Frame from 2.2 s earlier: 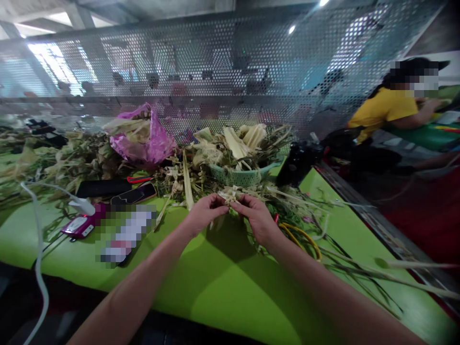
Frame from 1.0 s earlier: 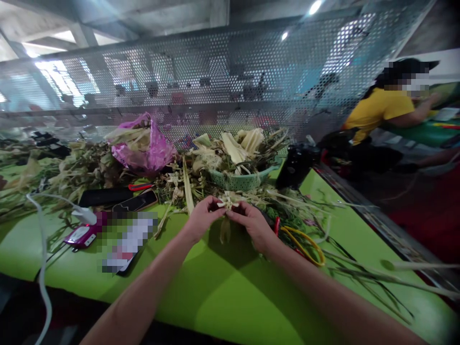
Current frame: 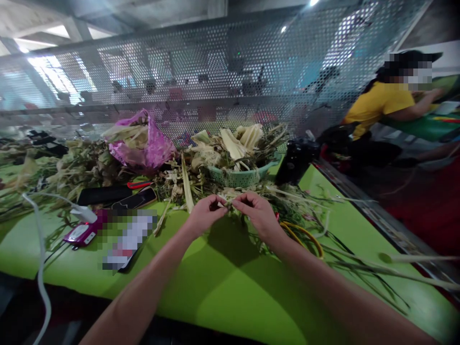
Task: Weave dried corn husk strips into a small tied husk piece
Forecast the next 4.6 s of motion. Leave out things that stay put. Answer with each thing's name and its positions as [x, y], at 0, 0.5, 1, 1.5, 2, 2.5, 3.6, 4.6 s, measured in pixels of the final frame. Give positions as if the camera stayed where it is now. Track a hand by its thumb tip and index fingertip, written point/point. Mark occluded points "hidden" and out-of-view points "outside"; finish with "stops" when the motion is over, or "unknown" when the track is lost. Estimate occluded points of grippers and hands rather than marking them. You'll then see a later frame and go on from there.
small woven husk piece: [229, 201] [228, 202] [226, 200] [226, 201] [227, 200] [222, 198] [219, 203] [222, 202]
left hand: [228, 210]/[227, 207] [231, 209]/[228, 207] [227, 203]/[223, 201] [229, 207]/[224, 205] [229, 208]/[224, 204] [222, 200]/[217, 193] [220, 202]/[216, 201] [223, 201]/[221, 202]
right hand: [233, 202]/[235, 204] [233, 201]/[234, 206] [231, 203]/[232, 205] [230, 205]/[233, 209] [231, 203]/[233, 203] [225, 209]/[227, 207] [222, 215]/[225, 217] [225, 210]/[229, 209]

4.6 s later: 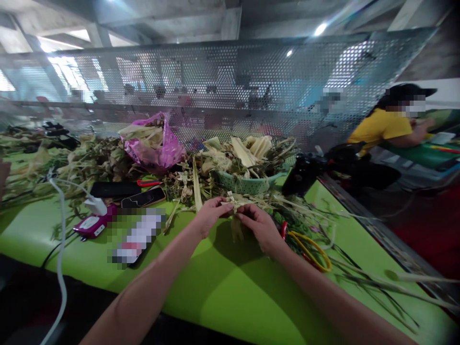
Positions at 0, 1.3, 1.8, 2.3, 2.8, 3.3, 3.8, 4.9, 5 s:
left hand: [236, 204]/[233, 206] [243, 216]/[238, 214] [241, 215]/[240, 213] [240, 212]/[239, 210] [238, 207]/[235, 206] [236, 203]/[233, 205] [233, 201]/[232, 207] [223, 191]/[227, 202] [219, 189]/[224, 200]
right hand: [237, 214]/[239, 213] [243, 207]/[245, 210] [247, 205]/[247, 211] [247, 204]/[245, 207] [237, 210]/[241, 213] stops

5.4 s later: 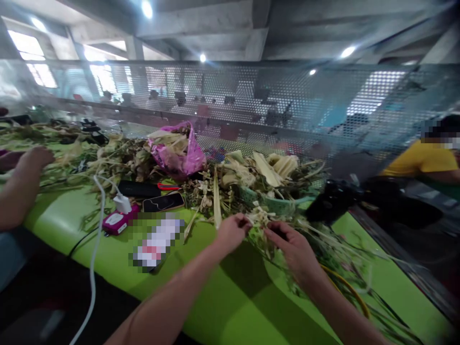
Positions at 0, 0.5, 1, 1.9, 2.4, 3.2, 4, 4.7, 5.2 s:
small woven husk piece: [260, 222] [210, 185] hidden hidden hidden hidden hidden hidden hidden
long dried corn husk: [267, 170] [267, 170] [267, 170] [287, 149] [242, 199] [257, 211] [258, 213] [266, 211] [264, 214]
left hand: [249, 225]/[249, 228] [252, 234]/[250, 235] [252, 233]/[254, 235] [249, 219]/[251, 220] [255, 218]/[249, 210] [251, 227]/[255, 216] [249, 225]/[253, 219] [276, 246]/[270, 225] [255, 232]/[260, 227]
right hand: [263, 228]/[263, 227] [213, 187]/[216, 191] [246, 179]/[243, 175] [301, 164]/[290, 166] [264, 231]/[259, 220] [273, 242]/[263, 231] [278, 236]/[270, 227] [270, 243]/[269, 226] [280, 237]/[273, 227]

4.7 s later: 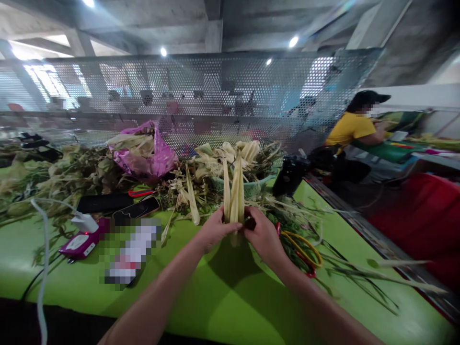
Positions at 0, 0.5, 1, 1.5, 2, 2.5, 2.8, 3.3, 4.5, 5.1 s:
long dried corn husk: [236, 196] [237, 199] [262, 190] [262, 188] [230, 199] [217, 197] [216, 200] [227, 202] [231, 202] [230, 197]
torn corn husk section: hidden hidden [212, 166] [234, 156] stops
left hand: [243, 226]/[239, 208] [227, 218]/[231, 212] [214, 179]/[215, 174] [239, 157]/[232, 156] [248, 216]/[246, 208] [224, 218]/[226, 214] [225, 216]/[226, 214] [233, 223]/[235, 221] [235, 222]/[237, 221] [230, 218]/[233, 218]
right hand: [241, 224]/[239, 210] [248, 217]/[242, 210] [264, 208]/[259, 202] [263, 207]/[260, 200] [247, 218]/[246, 211] [236, 232]/[236, 214] [239, 224]/[238, 223] [239, 220]/[241, 222] [240, 224]/[242, 223] [238, 220]/[240, 221]

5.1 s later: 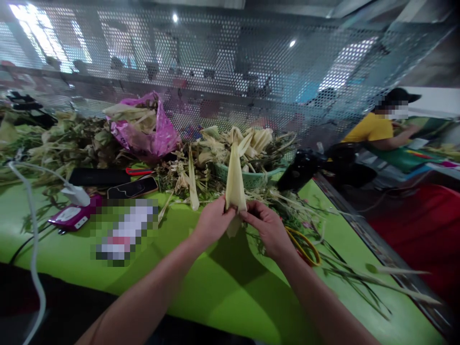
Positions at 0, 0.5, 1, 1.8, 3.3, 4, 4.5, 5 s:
long dried corn husk: [235, 186] [218, 172] [221, 174] [250, 182] [250, 184] [233, 180] [224, 172] [243, 171]
left hand: [232, 208]/[235, 208] [214, 191]/[211, 192] [218, 192]/[215, 195] [241, 203]/[238, 205] [237, 205]/[232, 204] [212, 188]/[210, 191] [219, 190]/[217, 197] [231, 198]/[231, 199]
right hand: [242, 211]/[243, 212] [259, 211]/[261, 214] unknown

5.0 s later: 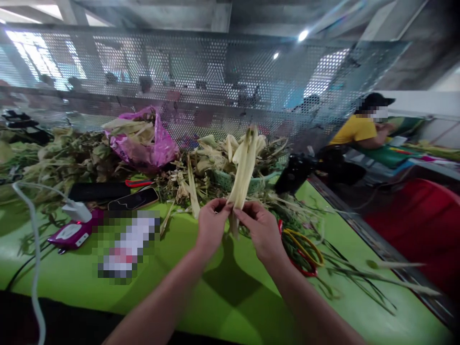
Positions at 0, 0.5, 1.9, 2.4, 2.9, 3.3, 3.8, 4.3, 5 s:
long dried corn husk: [242, 177] [247, 181] [245, 197] [227, 187] [218, 179] [241, 177] [238, 180] [232, 180] [198, 183]
left hand: [232, 205]/[232, 205] [236, 207]/[237, 208] [231, 201]/[225, 206] [204, 189]/[202, 195] [218, 194]/[218, 201] [232, 201]/[233, 203] [234, 208]/[235, 203] [239, 206]/[238, 202] [218, 192]/[220, 192]

